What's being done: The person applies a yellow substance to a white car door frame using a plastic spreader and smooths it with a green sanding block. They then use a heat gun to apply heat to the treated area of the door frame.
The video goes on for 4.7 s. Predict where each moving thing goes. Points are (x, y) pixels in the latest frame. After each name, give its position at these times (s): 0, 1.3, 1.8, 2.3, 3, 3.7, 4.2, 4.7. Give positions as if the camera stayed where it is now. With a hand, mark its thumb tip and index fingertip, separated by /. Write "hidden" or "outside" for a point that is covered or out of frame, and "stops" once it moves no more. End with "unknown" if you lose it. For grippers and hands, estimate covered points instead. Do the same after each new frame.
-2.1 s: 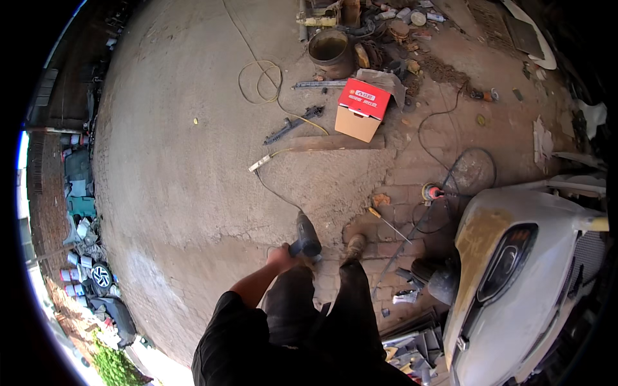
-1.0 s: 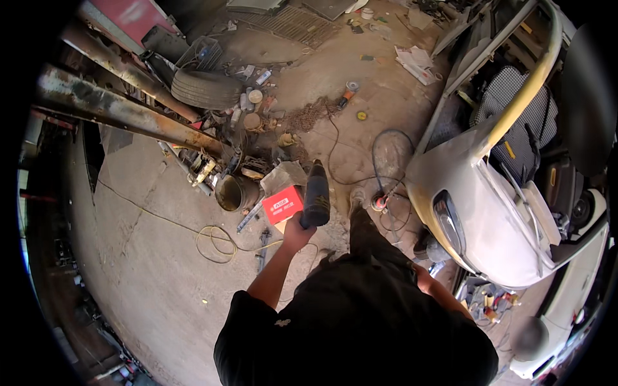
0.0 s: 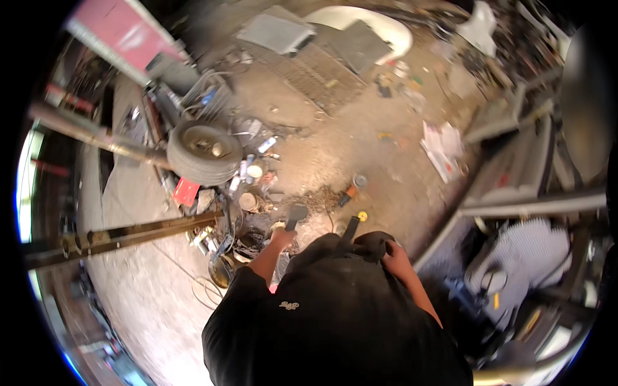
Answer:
dark blue-grey heat gun: (295, 215) (328, 313) (375, 356) (382, 367) (405, 371) hidden hidden hidden
left hand: (296, 233)/(290, 240) (361, 305)/(351, 312) (368, 314)/(367, 320) (372, 278)/(376, 276) (404, 231)/(401, 228) (482, 306)/(486, 306) (404, 264)/(406, 255) (370, 265)/(360, 257)
right hand: (381, 251)/(383, 242) (339, 300)/(337, 305) (356, 352)/(367, 358) (368, 358)/(377, 354) (395, 368)/(403, 364) unknown

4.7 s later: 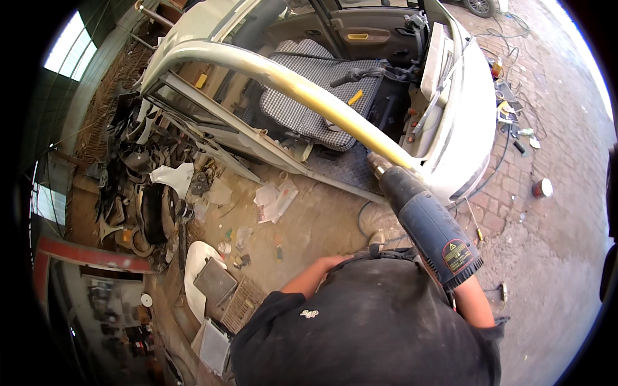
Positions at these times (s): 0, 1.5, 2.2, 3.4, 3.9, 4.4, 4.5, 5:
dark blue-grey heat gun: hidden (443, 238) (440, 248) (450, 247) (463, 241) (451, 249) (454, 248) (455, 241)
left hand: (354, 258)/(354, 266) (345, 243)/(343, 247) (347, 249)/(346, 251) (352, 246)/(350, 246) (356, 244)/(354, 244) (360, 238)/(358, 239) (360, 234)/(358, 236) (356, 246)/(353, 248)

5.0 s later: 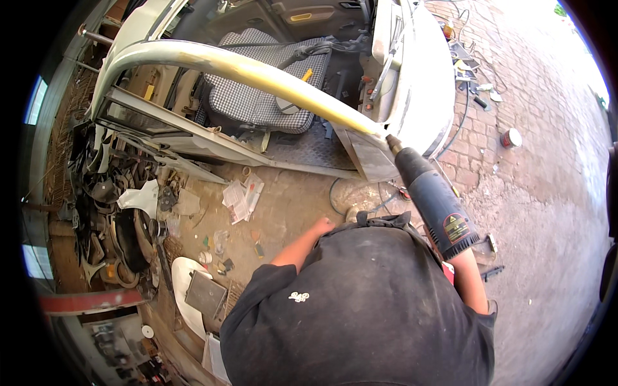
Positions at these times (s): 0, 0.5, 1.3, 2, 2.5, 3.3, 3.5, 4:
dark blue-grey heat gun: (436, 201) (443, 193) (435, 198) (428, 197) (429, 179) (421, 160) (406, 174) (403, 175)
right hand: (429, 238)/(426, 221) (431, 227)/(434, 209) (430, 227)/(435, 209) (425, 226)/(427, 213) (424, 210)/(425, 204) (410, 194)/(409, 179) (405, 197)/(406, 183) (399, 200)/(401, 188)

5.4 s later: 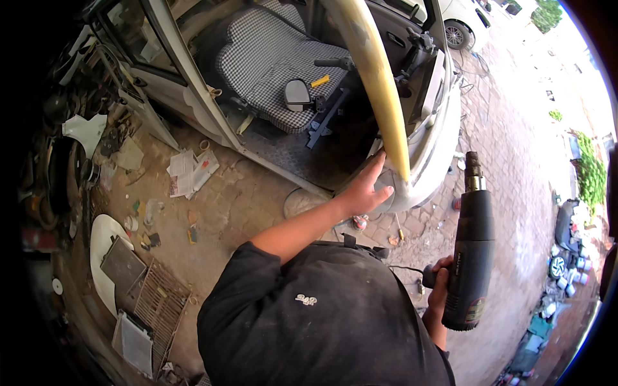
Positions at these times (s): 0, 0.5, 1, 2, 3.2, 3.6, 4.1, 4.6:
dark blue-grey heat gun: (471, 251) (448, 225) (421, 219) (438, 236) (422, 248) (415, 227) (422, 210) (426, 212)
left hand: (389, 189)/(384, 151) (327, 228)/(318, 225) (318, 246)/(308, 242) (337, 138)/(343, 114) outside outside outside outside
right hand: (440, 266)/(443, 264) (426, 249)/(429, 241) (413, 244)/(418, 229) (404, 255)/(412, 244) (418, 264)/(422, 248) (407, 263)/(406, 234) (431, 228)/(415, 209) (425, 232)/(412, 217)

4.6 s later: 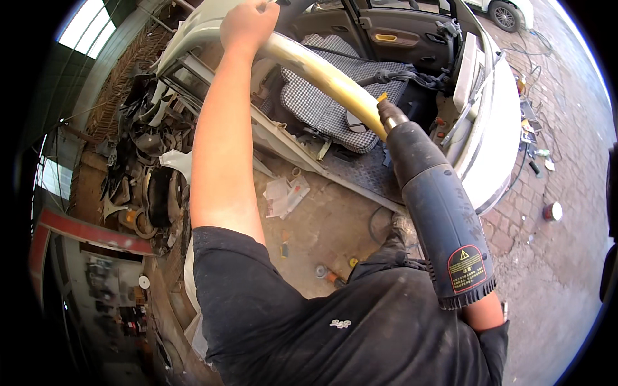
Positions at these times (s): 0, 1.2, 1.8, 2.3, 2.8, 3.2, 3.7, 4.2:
dark blue-grey heat gun: (440, 209) (439, 235) (448, 248) (464, 250) (464, 253) (477, 248) (493, 251) (497, 258)
left hand: (272, 4)/(264, 10) (263, 1)/(254, 8) outside/(259, 9) (259, 2)/(255, 7) (257, 3)/(254, 7) (265, 5)/(260, 8) (396, 122)/(382, 94) (425, 161)/(410, 135)
right hand: (436, 232)/(427, 216) (458, 238)/(438, 231) (454, 260)/(444, 247) (449, 265)/(449, 249) (448, 271)/(452, 254) (457, 270)/(461, 263) (473, 269)/(476, 265) (476, 279)/(476, 278)

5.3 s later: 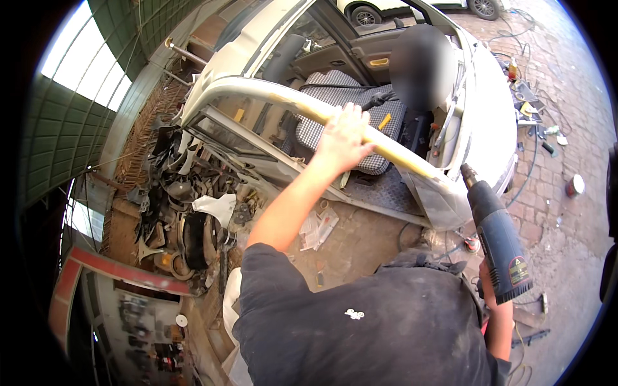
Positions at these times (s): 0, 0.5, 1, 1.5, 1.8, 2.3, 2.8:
dark blue-grey heat gun: (498, 238) (464, 211) (436, 226) (434, 253) (450, 254) (451, 248) (472, 244)
left hand: (374, 143)/(365, 113) (258, 53)/(261, 63) (256, 54)/(253, 61) (252, 61)/(251, 64) (254, 57)/(254, 64) (258, 55)/(259, 55) (254, 57)/(256, 60)
right hand: (481, 266)/(482, 261) (447, 242)/(450, 224) (432, 248)/(434, 230) (433, 268)/(438, 249) (438, 274)/(446, 255) (432, 272)/(437, 263) (445, 270)/(455, 259)

